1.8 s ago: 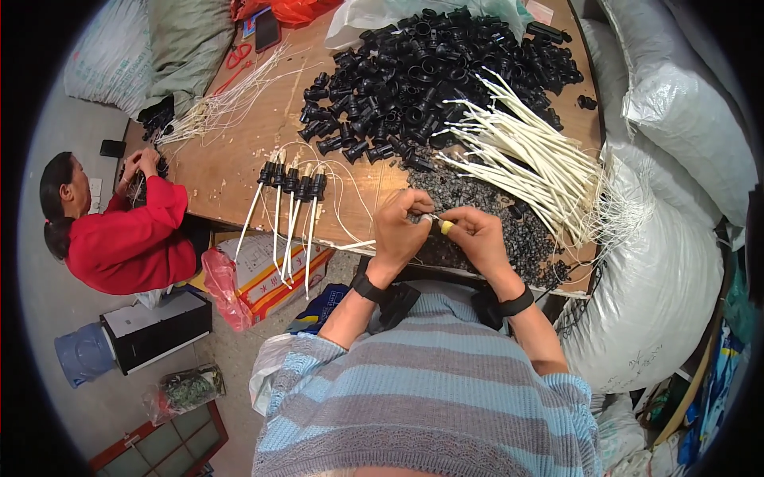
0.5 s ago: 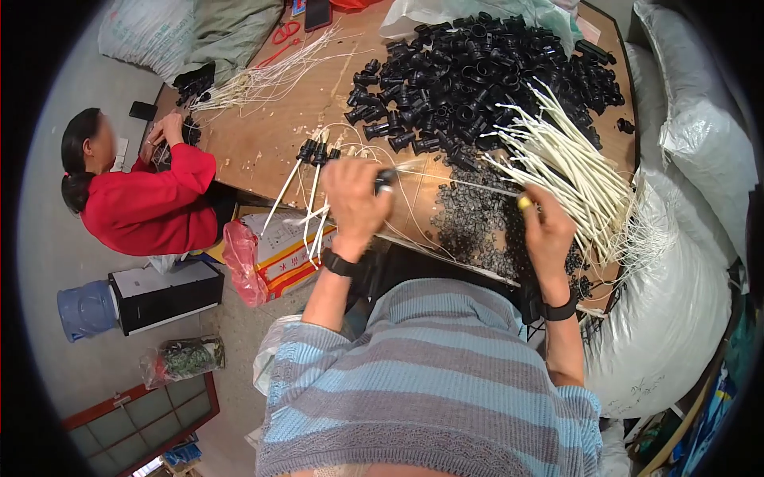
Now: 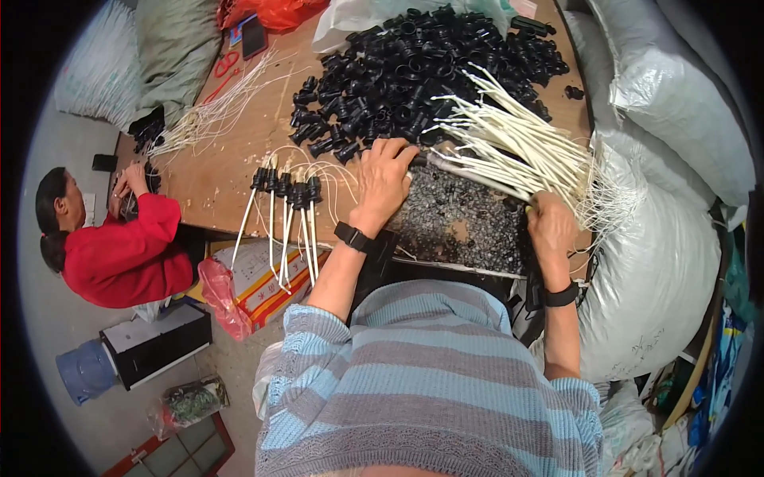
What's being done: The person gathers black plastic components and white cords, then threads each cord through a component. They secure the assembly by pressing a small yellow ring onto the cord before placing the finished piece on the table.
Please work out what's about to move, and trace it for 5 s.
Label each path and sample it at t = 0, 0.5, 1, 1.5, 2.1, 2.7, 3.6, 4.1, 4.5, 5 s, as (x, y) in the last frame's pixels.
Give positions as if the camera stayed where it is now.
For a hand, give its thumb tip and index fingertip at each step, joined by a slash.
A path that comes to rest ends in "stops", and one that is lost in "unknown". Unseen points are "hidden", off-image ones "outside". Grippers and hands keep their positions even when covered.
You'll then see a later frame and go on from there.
black plastic socket: hidden (385, 167) (373, 169) (413, 206) (401, 200) (416, 204) (428, 217) (435, 220) stops
white cord: (483, 180) (447, 170) (439, 196) (445, 214) (417, 184) (354, 230) (358, 226) (363, 224) (362, 228) (362, 230)
left hand: (405, 171)/(416, 152) (384, 177)/(375, 147) (372, 179)/(373, 159) (404, 203)/(410, 184) (407, 209)/(407, 196) (401, 215)/(415, 195) (408, 218)/(427, 206) (413, 223)/(436, 200) (409, 227)/(434, 198) (413, 232)/(436, 199)
right hand: (536, 204)/(539, 204) (492, 212)/(491, 201) (487, 230)/(483, 217) (482, 229)/(473, 217) (436, 231)/(440, 223) (454, 224)/(450, 212) (450, 231)/(441, 219) (445, 229)/(440, 213) (450, 228)/(446, 215) (449, 228)/(448, 220)

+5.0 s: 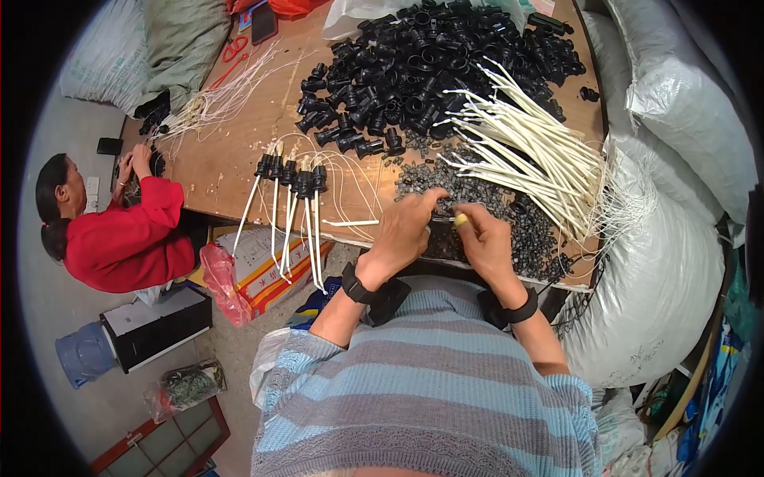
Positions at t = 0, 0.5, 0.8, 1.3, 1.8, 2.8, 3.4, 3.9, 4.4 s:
black plastic socket: (441, 218) (433, 239) (443, 232) (444, 221) (445, 211) (439, 209) (436, 212) (318, 173) (319, 178)
white cord: (364, 223) (360, 239) (419, 239) (374, 228) (375, 221) (366, 238) (346, 232) (315, 233) (316, 219)
left hand: (416, 227)/(441, 195) (427, 224)/(432, 220) (384, 172)/(386, 155) (441, 204)/(451, 199) (437, 203)/(444, 188) (436, 215)/(444, 198) (414, 219)/(424, 205) (316, 171)/(312, 149) (389, 174)/(396, 152)
right hand: (453, 225)/(453, 216) (441, 234)/(437, 224) (453, 219)/(450, 212) (454, 206)/(454, 205) (451, 212)/(457, 215) (464, 225)/(452, 204) (444, 221)/(448, 213) (455, 230)/(458, 216) (511, 207)/(513, 197)

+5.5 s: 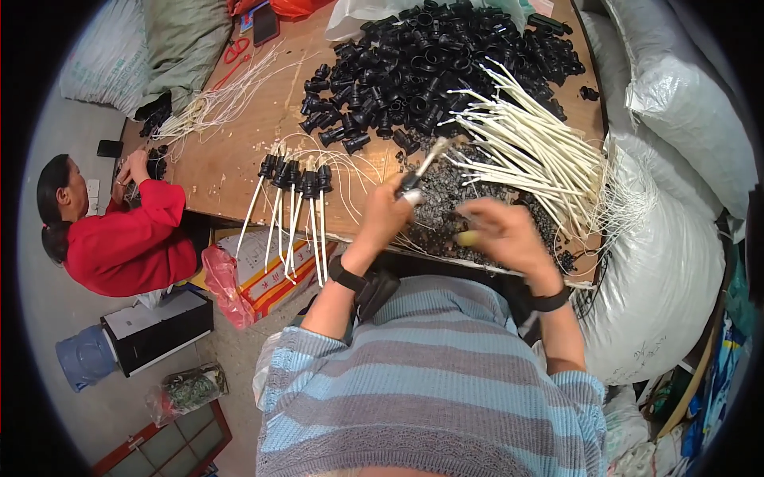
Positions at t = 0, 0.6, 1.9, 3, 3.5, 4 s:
black plastic socket: (407, 184) (433, 206) (451, 229) (450, 206) (429, 204) (456, 206)
white cord: (425, 165) (361, 224) (423, 240) (385, 192) (372, 219) (374, 195)
left hand: (416, 200)/(417, 187) (414, 213)/(436, 197) (394, 173)/(400, 161) (444, 207)/(450, 196) (437, 205)/(440, 197) (436, 201)/(437, 197)
right hand: (474, 228)/(477, 214) (462, 213)/(457, 204) (464, 220)/(462, 212) (460, 208)/(462, 210) (460, 217)/(460, 210) (462, 214)/(465, 199)

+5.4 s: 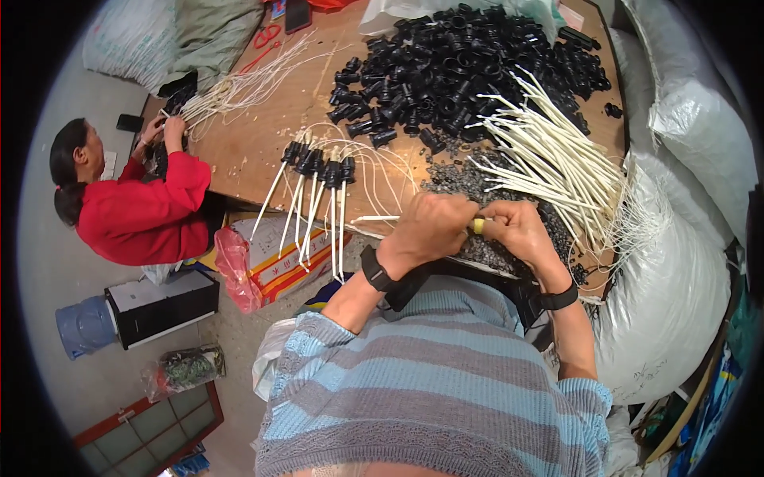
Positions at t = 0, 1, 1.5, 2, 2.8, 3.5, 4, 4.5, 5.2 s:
black plastic socket: (470, 223) (348, 169) stops
white cord: (384, 218) (343, 212) stops
black plastic socket: hidden (428, 143) (424, 168) (427, 181) (450, 190) (455, 194) (447, 202) (457, 223) (461, 235)
white cord: hidden (520, 189) (497, 190) (466, 197) (467, 176) (474, 179) (372, 221) (370, 231) (434, 243)
left hand: (459, 225)/(467, 215) (419, 159)/(424, 133) (417, 174)/(429, 154) (419, 187)/(433, 171) (459, 199)/(461, 193) (464, 210)/(469, 195) (428, 210)/(448, 190) (442, 232)/(466, 213) (430, 185)/(444, 173)
right hand: (476, 225)/(480, 221) (543, 211)/(547, 205) (543, 198)/(541, 187) (504, 224)/(495, 208) (466, 231)/(470, 224) (470, 225)/(475, 215) (483, 217)/(480, 205) (468, 231)/(462, 218) (471, 223)/(468, 217)

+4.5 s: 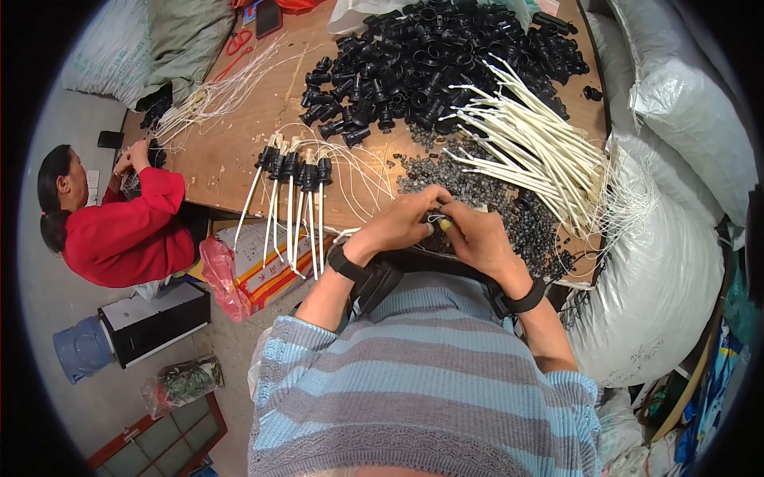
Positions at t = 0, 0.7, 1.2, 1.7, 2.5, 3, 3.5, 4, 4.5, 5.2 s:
black plastic socket: (437, 218) (442, 229) (446, 214) (451, 214) (447, 209) (445, 208) (444, 208) (440, 205) (427, 226) (409, 254)
white cord: (350, 231) (415, 239) (368, 229) (370, 219) (368, 216) (368, 207) (366, 218) (356, 219) (352, 216) (429, 243)
left hand: (423, 228)/(447, 207) (408, 181)/(421, 168) (429, 192)/(435, 187) (435, 189)/(444, 169) (437, 197)/(447, 182) (435, 197)/(444, 177) (431, 195)/(437, 178) (432, 208)/(444, 190) (425, 222)/(438, 208) (406, 266)/(416, 257)
right hand: (449, 225)/(441, 213) (452, 217)/(448, 211) (451, 194)/(451, 197) (454, 192)/(448, 194) (449, 198)/(443, 196) (449, 200)/(442, 197) (448, 212)/(446, 201) (463, 215)/(455, 201) (443, 219)/(456, 221) (416, 260)/(419, 263)

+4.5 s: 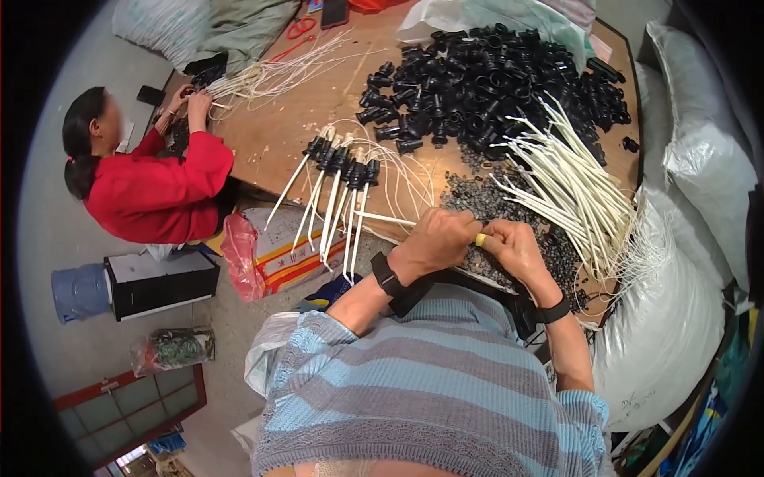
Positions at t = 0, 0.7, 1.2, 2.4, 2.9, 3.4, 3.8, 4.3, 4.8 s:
black plastic socket: (461, 242) (439, 266) (448, 264) (386, 171) (361, 151) hidden hidden hidden hidden
white cord: (392, 219) (461, 259) (461, 254) (378, 215) (350, 205) hidden hidden hidden hidden
bunch of black sockets with white cords: (335, 175) (335, 175) (335, 175) (347, 176) (330, 166) (318, 160) stops
left hand: (460, 239)/(475, 227) (434, 277)/(445, 271) (443, 273)/(453, 274) (319, 161)/(310, 139) (303, 183)/(301, 169) (369, 179)/(388, 153) (349, 190)/(358, 177) (404, 159)/(414, 145) (417, 168)/(420, 160)
right hand: (477, 239)/(489, 243) (445, 273)/(447, 277) (451, 266)/(452, 268) (375, 216)/(403, 177) (344, 182)/(361, 152) (388, 212)/(396, 200) (489, 360)/(511, 332) unknown

